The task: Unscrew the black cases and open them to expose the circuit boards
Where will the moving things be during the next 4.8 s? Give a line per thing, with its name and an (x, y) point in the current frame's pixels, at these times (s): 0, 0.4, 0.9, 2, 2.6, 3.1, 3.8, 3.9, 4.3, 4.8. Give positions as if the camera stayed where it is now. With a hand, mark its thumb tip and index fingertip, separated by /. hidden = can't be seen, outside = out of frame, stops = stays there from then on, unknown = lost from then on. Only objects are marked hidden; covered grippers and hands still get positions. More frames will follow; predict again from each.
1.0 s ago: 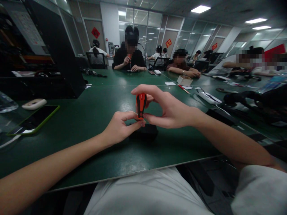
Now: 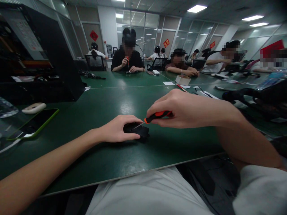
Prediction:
orange and black screwdriver: (152, 117) (173, 122) (175, 123) (173, 123) (154, 123) (150, 125) (150, 117) (150, 116) (149, 116) (146, 116)
black rectangular case: (137, 131) (138, 132) (138, 132) (138, 132) (138, 133) (138, 132) (138, 131) (136, 131) (136, 131) (134, 126)
flat black case lid: (137, 128) (138, 129) (138, 130) (138, 129) (138, 130) (138, 129) (138, 128) (137, 127) (136, 127) (134, 122)
left hand: (140, 137)/(144, 127) (144, 139)/(144, 128) (145, 137)/(144, 128) (144, 137)/(144, 128) (145, 137)/(145, 128) (144, 136)/(144, 128) (142, 136)/(143, 125) (139, 136)/(141, 124) (129, 133)/(132, 122) (130, 129)/(132, 118)
right hand: (155, 122)/(150, 124) (173, 126)/(171, 130) (174, 127)/(172, 132) (169, 129)/(172, 131) (152, 129)/(153, 127) (150, 130)/(152, 123) (148, 124)/(154, 119) (147, 123)/(153, 119) (147, 120)/(149, 118) (145, 119)/(145, 118)

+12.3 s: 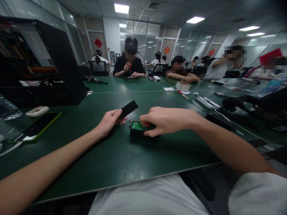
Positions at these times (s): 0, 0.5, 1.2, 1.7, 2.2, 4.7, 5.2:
black rectangular case: (142, 131) (194, 102) (194, 108) stops
flat black case lid: (127, 110) (133, 117) (137, 123) (140, 124) (181, 94) (195, 102) (196, 103)
left hand: (125, 109)/(126, 115) (130, 115)/(129, 120) (133, 124)/(132, 120) (135, 124)/(134, 121) (137, 132)/(139, 126) (137, 132)/(139, 133) (137, 132)/(139, 133)
right hand: (145, 135)/(149, 129) (192, 100)/(198, 101) (175, 94)/(178, 98) (141, 121)/(144, 126) (179, 96)/(180, 95) (192, 106)/(191, 101) (195, 102)/(196, 100)

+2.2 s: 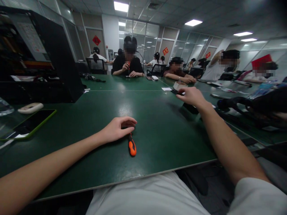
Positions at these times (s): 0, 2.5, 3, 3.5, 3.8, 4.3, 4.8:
flat black case lid: (179, 93) (192, 103) stops
left hand: (135, 131)/(137, 125) (135, 130)/(137, 131) (135, 131)/(137, 132) (135, 131)/(137, 132) (135, 130)/(137, 132) (126, 128)/(136, 128) (125, 136)/(135, 138)
right hand: (176, 96)/(178, 95) (189, 106)/(187, 102) (191, 102)/(193, 100) (188, 103)/(188, 101) (190, 103)/(187, 102) (196, 102)/(190, 99) (210, 117)/(219, 120)

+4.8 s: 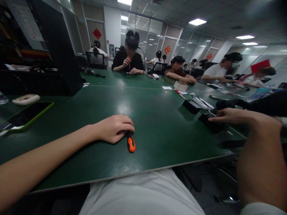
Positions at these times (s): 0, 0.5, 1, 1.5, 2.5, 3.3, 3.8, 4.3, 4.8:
orange and black screwdriver: (130, 140) (136, 136) (130, 104) (130, 101) (146, 99) (147, 99) (143, 98) (140, 99) (140, 98)
black rectangular case: (213, 123) (195, 119) (140, 122) (137, 123) stops
left hand: (123, 132)/(134, 134) (130, 134)/(137, 135) (127, 110)/(129, 107) (128, 109)/(129, 106) (134, 129)/(135, 120) (134, 129)/(135, 119) (138, 130)/(143, 120) (138, 120)/(141, 126) (138, 120)/(140, 126)
right hand: (208, 117)/(217, 121) (193, 119)/(200, 119) (143, 125)/(144, 119) (132, 110)/(130, 102) (146, 93)/(145, 94) (146, 93)/(144, 92) (140, 91)/(140, 92) (135, 90)/(138, 91) (139, 94)/(135, 94)

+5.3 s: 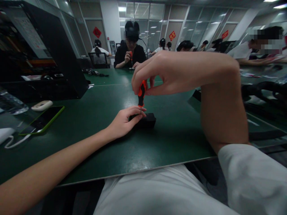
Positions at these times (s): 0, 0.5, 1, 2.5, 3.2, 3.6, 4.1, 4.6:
orange and black screwdriver: (141, 97) (140, 97) (140, 97) (148, 94) (148, 96) (159, 98) (162, 97) (166, 104)
left hand: (142, 116)/(145, 119) (142, 114)/(144, 117) (144, 115)/(145, 118) (145, 120)/(147, 112) (147, 114)/(147, 115) (151, 127)/(149, 119) (148, 128)/(147, 120) (148, 128)/(147, 120)
right hand: (141, 95)/(137, 96) (141, 95)/(133, 94) (138, 94)/(133, 90) (147, 99)/(139, 98) (148, 97)/(147, 98) (157, 102)/(160, 100) (161, 103)/(160, 102) (162, 109)/(169, 109)

